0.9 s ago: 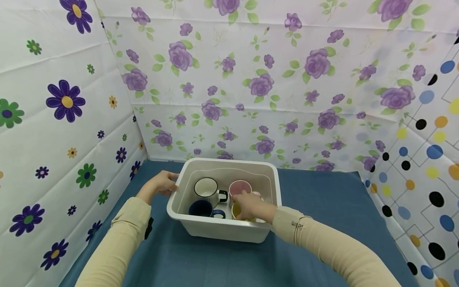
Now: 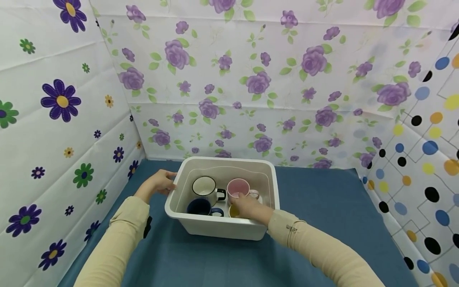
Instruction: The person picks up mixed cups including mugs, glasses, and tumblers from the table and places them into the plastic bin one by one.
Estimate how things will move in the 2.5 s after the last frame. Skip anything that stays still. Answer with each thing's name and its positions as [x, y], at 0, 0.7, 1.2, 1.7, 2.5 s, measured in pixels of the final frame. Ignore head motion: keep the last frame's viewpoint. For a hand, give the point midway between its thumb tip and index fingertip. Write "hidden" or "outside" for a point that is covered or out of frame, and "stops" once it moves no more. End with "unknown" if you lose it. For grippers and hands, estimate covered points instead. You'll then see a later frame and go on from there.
left hand: [176, 180] [176, 180] [177, 179] [177, 179] [189, 168]
right hand: [230, 210] [232, 209] [235, 208] [241, 199] [309, 167]

